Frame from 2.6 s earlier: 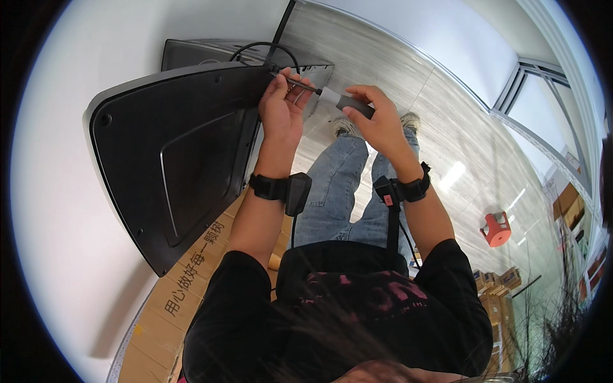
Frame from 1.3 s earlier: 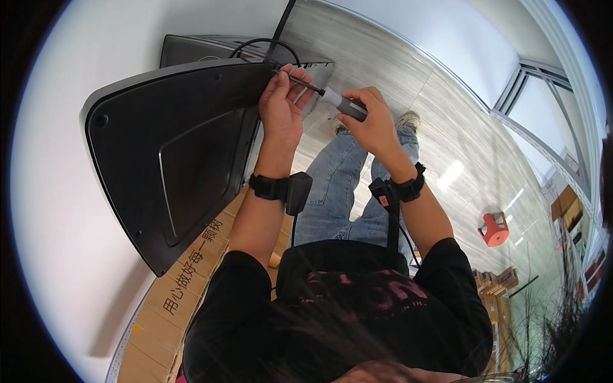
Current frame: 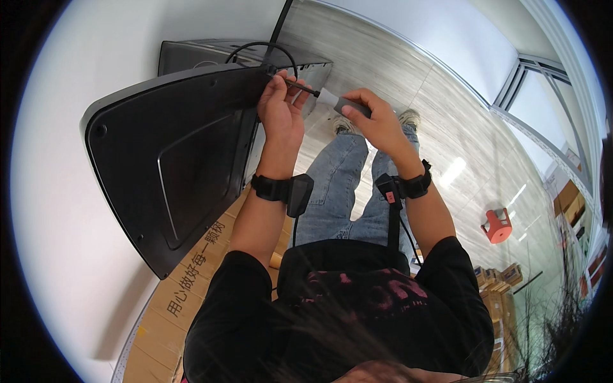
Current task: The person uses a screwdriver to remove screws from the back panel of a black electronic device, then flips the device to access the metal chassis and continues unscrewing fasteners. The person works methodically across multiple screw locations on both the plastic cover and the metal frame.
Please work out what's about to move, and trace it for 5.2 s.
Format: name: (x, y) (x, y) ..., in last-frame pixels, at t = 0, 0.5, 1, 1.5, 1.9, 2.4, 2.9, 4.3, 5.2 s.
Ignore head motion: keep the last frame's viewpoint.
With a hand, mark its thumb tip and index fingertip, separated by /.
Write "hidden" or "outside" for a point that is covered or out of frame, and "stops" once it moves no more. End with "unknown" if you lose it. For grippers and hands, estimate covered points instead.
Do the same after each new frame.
gray-handled screwdriver: (327, 98) (326, 97) (328, 98) (326, 99) (325, 99) (329, 99) (331, 101) (363, 111) (589, 126)
small metal screw: hidden hidden hidden hidden hidden hidden (273, 75) (296, 72) hidden
left hand: (276, 76)/(283, 73) (276, 75)/(284, 72) (275, 76)/(284, 71) (274, 75)/(283, 72) (274, 75)/(283, 72) (276, 75)/(285, 71) (276, 79)/(284, 73) (293, 76)/(302, 71) unknown
right hand: (344, 115)/(346, 99) (342, 112)/(345, 95) (341, 118)/(346, 97) (342, 116)/(344, 101) (339, 116)/(342, 104) (341, 120)/(346, 101) (344, 122)/(348, 103) (374, 130)/(379, 112) (583, 168)/(584, 147)

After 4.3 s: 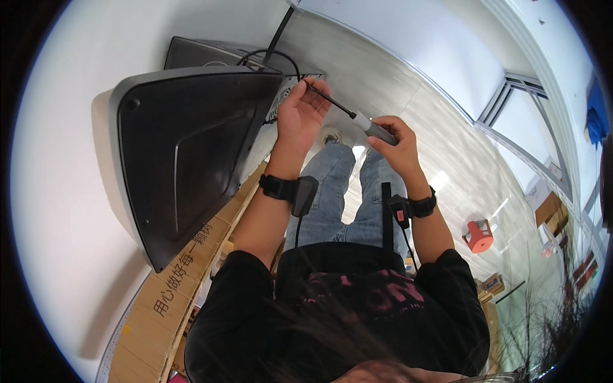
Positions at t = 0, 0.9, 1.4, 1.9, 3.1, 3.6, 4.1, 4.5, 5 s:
gray-handled screwdriver: (361, 121) (562, 133) (572, 91) hidden (134, 254) (201, 286) (200, 293) (197, 295) (195, 296)
small metal screw: (304, 79) outside (515, 3) hidden hidden hidden hidden hidden hidden
left hand: (300, 83)/(310, 80) outside (507, 8)/outside (525, 17)/(528, 3) (178, 263)/(176, 257) (162, 266)/(163, 255) (160, 264)/(161, 254) stops
right hand: (370, 139)/(376, 123) (557, 167)/(558, 151) (578, 126)/(568, 108) unknown

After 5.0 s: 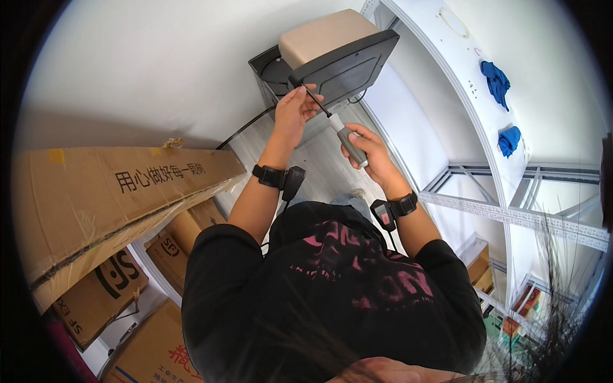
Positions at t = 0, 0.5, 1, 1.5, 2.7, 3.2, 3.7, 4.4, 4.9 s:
right hand: (352, 133)/(341, 128) (346, 139)/(341, 127) (345, 145)/(350, 123) (350, 144)/(347, 130) (343, 143)/(347, 124) (344, 142)/(345, 127) (341, 143)/(340, 130) (337, 138)/(332, 132) (334, 142)/(339, 130)

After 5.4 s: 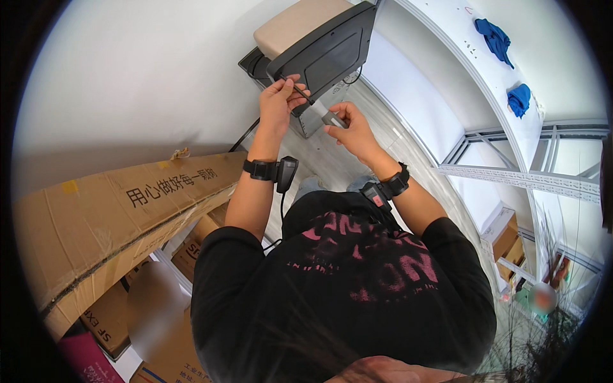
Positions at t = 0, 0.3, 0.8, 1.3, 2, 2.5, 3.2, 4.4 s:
gray-handled screwdriver: (318, 108) (317, 109) (317, 108) (318, 109) (322, 109) (324, 110) (330, 115) (427, 107)
small metal screw: hidden hidden hidden hidden hidden hidden (286, 78) (406, 63)
left hand: (290, 77)/(298, 78) (289, 77)/(297, 79) (287, 76)/(298, 77) (289, 77)/(296, 76) (290, 78)/(299, 76) (289, 80)/(299, 78) (291, 80)/(302, 77) (404, 58)/(408, 62)
right hand: (326, 129)/(330, 112) (324, 132)/(329, 113) (328, 128)/(330, 114) (327, 132)/(330, 112) (331, 132)/(334, 112) (333, 132)/(337, 114) (341, 136)/(344, 117) (430, 126)/(435, 116)

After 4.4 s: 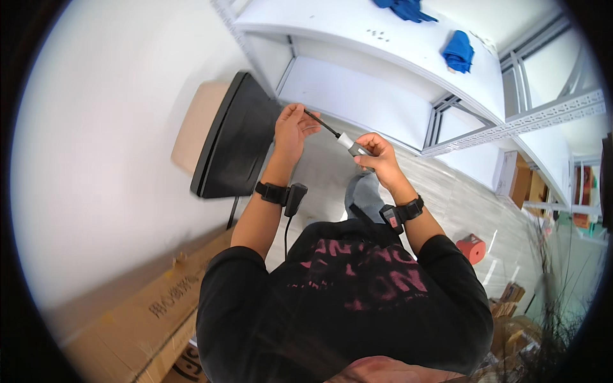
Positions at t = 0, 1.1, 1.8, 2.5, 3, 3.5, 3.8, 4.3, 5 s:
gray-handled screwdriver: (345, 141) (432, 70) (336, 54) (260, 68) (260, 71) (259, 72) (261, 61) (279, 30) (375, 66)
black plastic back panel: (245, 142) (245, 142) (245, 142) (241, 143) (245, 145) (246, 148) (252, 147) (267, 132) (286, 97)
left hand: (298, 105)/(304, 107) (394, 48)/(397, 47) (290, 105)/(290, 97) (219, 196)/(216, 196) (224, 196)/(223, 197) (225, 198)/(223, 199) (222, 196)/(221, 198) (214, 172)/(220, 169) (214, 130)/(219, 124)
right hand: (356, 158)/(358, 143) (439, 82)/(440, 75) (337, 70)/(334, 67) (255, 83)/(247, 71) (257, 85)/(249, 76) (257, 87)/(254, 75) (256, 77)/(257, 68) (270, 44)/(273, 40) (366, 72)/(367, 72)

